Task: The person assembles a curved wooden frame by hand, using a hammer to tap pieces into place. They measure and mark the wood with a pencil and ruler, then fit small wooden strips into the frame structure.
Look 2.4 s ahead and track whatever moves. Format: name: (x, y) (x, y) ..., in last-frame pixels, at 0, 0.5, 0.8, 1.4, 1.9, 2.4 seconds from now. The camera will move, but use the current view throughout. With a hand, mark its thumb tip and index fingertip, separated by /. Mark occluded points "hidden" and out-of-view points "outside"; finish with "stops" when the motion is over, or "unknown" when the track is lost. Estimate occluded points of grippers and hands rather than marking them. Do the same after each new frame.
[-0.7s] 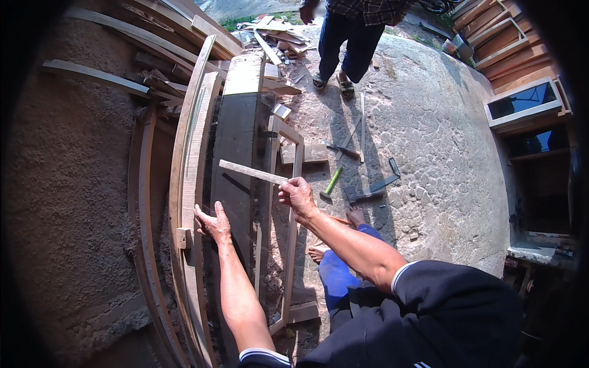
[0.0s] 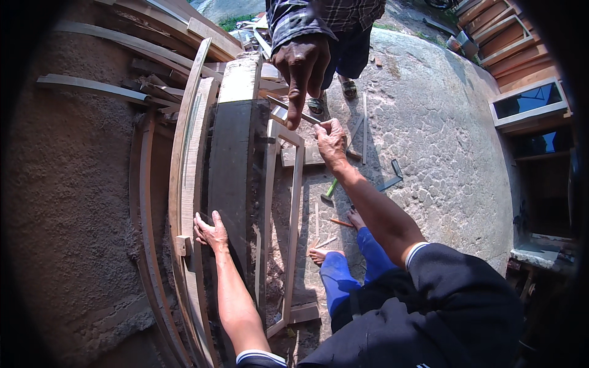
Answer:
short flat wooden strip: (302, 115) (297, 117) (294, 110) (257, 172) (246, 220) (247, 215)
right hand: (315, 125)/(320, 128) (319, 133)/(323, 136) (315, 123)/(320, 127) (291, 170)/(295, 167) (244, 198)/(243, 191) (264, 176)/(267, 160)

